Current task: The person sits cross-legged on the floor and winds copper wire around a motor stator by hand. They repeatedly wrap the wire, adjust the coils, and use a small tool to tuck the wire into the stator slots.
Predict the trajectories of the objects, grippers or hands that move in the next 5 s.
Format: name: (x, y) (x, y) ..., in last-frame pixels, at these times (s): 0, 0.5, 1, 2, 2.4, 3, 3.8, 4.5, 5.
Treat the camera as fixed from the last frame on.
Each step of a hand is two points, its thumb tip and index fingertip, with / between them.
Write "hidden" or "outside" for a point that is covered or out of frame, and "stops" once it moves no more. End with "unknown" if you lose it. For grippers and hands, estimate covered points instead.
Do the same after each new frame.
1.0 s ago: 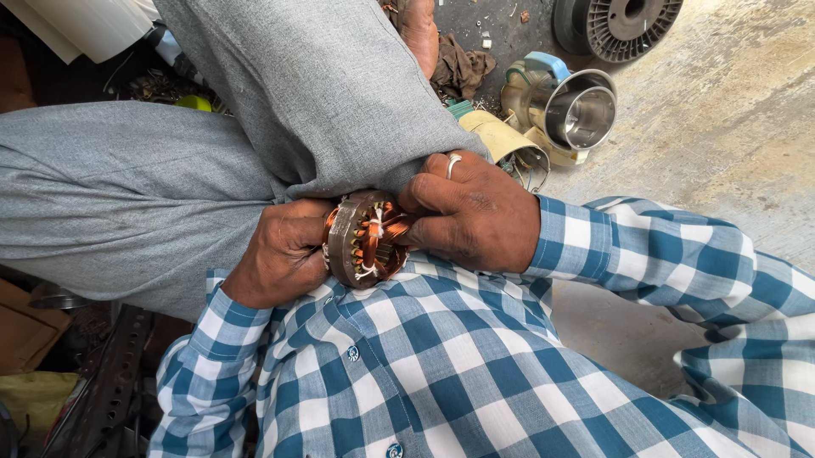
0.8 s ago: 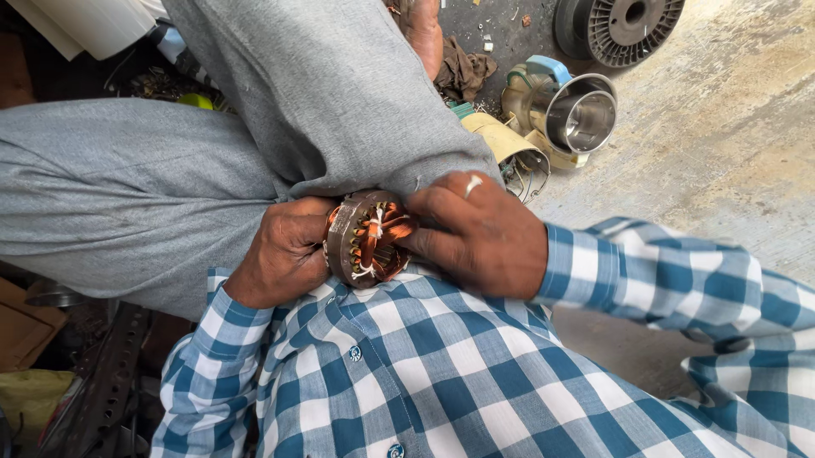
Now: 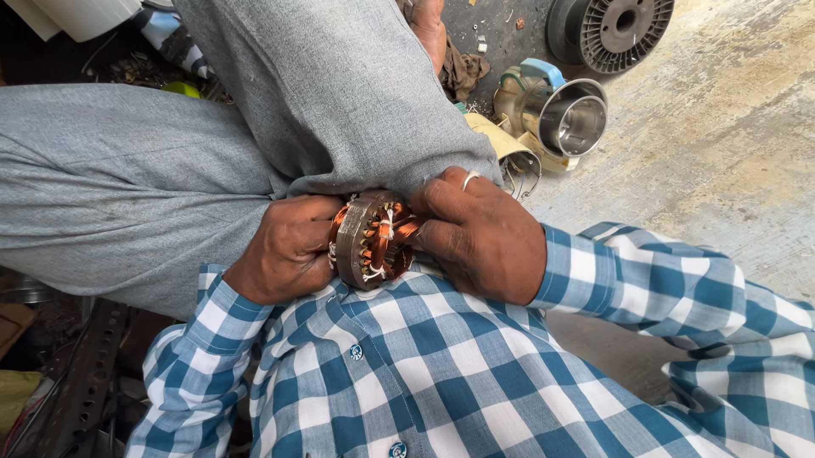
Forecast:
left hand: (354, 244)/(353, 240) (358, 238)/(349, 237) (343, 241)/(355, 238) (351, 263)/(361, 261) (366, 252)/(355, 250) (348, 245)/(349, 250) (354, 249)/(367, 246) (344, 246)/(352, 247) (345, 249)/(353, 250)
right hand: (423, 260)/(412, 240) (444, 265)/(406, 249) (413, 249)/(399, 230) (435, 260)/(428, 241) (440, 266)/(430, 246) (435, 257)/(418, 245) (433, 261)/(425, 246) (438, 256)/(422, 241) (442, 264)/(409, 237)

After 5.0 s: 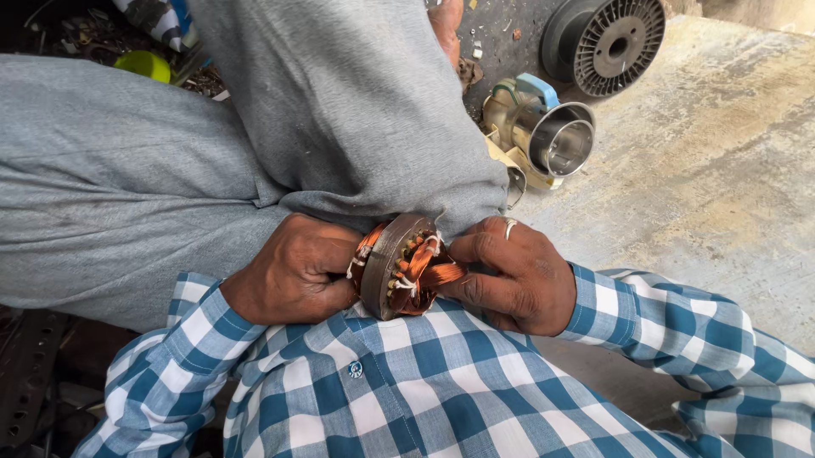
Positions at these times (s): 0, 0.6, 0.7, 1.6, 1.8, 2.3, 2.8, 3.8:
right hand: (463, 306)/(435, 280) (465, 297)/(432, 278) (461, 301)/(438, 278) (463, 312)/(431, 289) (450, 302)/(432, 280) (464, 307)/(427, 278) (460, 303)/(427, 277) (481, 323)/(451, 292)

